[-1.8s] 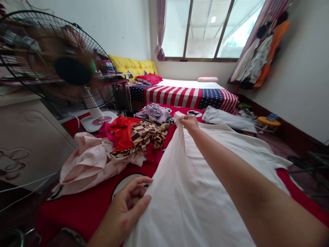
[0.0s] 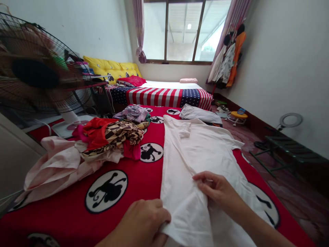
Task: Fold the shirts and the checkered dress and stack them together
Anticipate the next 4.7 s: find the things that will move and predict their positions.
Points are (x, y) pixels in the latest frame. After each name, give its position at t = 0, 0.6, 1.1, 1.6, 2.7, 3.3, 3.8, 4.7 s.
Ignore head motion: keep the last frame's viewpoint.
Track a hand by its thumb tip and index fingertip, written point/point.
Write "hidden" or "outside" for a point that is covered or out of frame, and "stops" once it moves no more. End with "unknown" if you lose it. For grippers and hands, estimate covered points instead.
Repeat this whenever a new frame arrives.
white Popeye T-shirt: (203, 165) (202, 156) (196, 155) (194, 152) (192, 150) (195, 157) (194, 153) (193, 155)
left hand: (159, 236)/(168, 234) (179, 190)/(180, 195) (179, 142)/(173, 134) (182, 138)/(176, 130) (182, 138)/(178, 135) (176, 140)/(176, 137) (179, 143)/(176, 135) (179, 142)/(176, 136)
right hand: (197, 182)/(194, 179) (193, 190)/(188, 189) (187, 126)/(191, 125) (190, 121)/(191, 123) (176, 118)/(175, 117) (187, 132)/(191, 135) (185, 122)/(185, 122) (183, 122)/(183, 125)

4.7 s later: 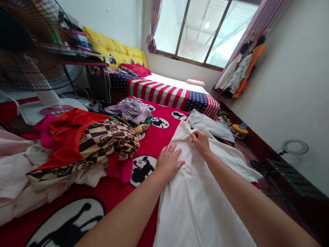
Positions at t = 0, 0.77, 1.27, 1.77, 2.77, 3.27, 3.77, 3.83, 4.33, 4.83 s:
white Popeye T-shirt: (200, 182) (197, 177) (197, 176) (203, 187) (229, 234) (231, 226) (218, 204) (218, 204) (208, 191) (201, 187)
right hand: (191, 134)/(191, 136) (182, 134)/(184, 133) (188, 125)/(187, 127) (175, 178)/(171, 168) outside outside outside/(226, 236) (245, 217)/(235, 207) (250, 169)/(249, 170) (228, 142)/(228, 138)

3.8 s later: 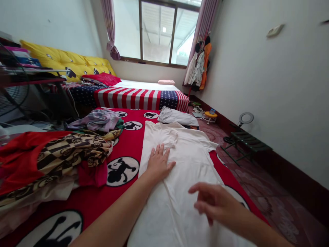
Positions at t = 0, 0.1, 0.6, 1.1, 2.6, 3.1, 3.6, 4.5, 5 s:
white Popeye T-shirt: (182, 175) (182, 175) (184, 171) (176, 169) (166, 183) (165, 179) (165, 167) (170, 159) (169, 157)
left hand: (175, 162)/(169, 149) (175, 162)/(169, 150) (175, 162)/(170, 149) (168, 151)/(165, 142) (164, 136)/(161, 135) (160, 140)/(155, 134) (162, 138)/(157, 131) (159, 144)/(163, 144) (158, 142)/(160, 141)
right hand: (196, 202)/(189, 193) (200, 175)/(196, 172) (209, 142)/(210, 143) (188, 126)/(189, 123) unknown

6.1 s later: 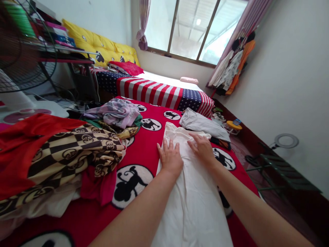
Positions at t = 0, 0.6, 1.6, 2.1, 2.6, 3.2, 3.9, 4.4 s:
white Popeye T-shirt: (189, 182) (185, 194) (189, 240) outside (208, 244) (186, 203) (185, 192) (183, 187)
left hand: (178, 154)/(178, 144) (177, 152)/(176, 142) outside unknown
right hand: (189, 142)/(188, 135) (185, 150)/(187, 141) outside unknown

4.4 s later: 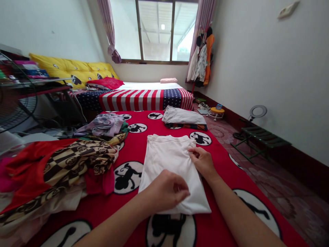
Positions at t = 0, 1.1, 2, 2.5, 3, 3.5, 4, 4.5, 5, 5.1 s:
white Popeye T-shirt: (172, 168) (176, 173) (170, 175) stops
left hand: (185, 190)/(187, 190) (175, 168)/(169, 152) (154, 143)/(157, 137) (147, 136)/(149, 136) (151, 136)/(151, 137) (149, 137)/(149, 137) (150, 129)/(150, 130) (172, 154)/(168, 143) (165, 152)/(163, 141) (162, 152)/(159, 141)
right hand: (190, 153)/(189, 150) (175, 144)/(182, 135) (173, 156)/(170, 146) (173, 156)/(170, 146) unknown

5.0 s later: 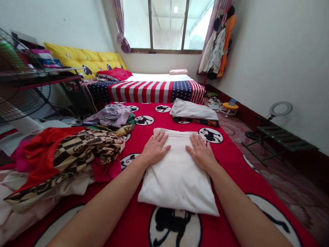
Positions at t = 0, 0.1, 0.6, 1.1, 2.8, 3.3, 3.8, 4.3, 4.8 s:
left hand: (172, 147)/(169, 136) (168, 146)/(166, 135) (152, 191)/(146, 187) (155, 185)/(153, 186) unknown
right hand: (186, 147)/(188, 137) (189, 146)/(192, 136) (184, 152)/(181, 145) (184, 151)/(180, 144) unknown

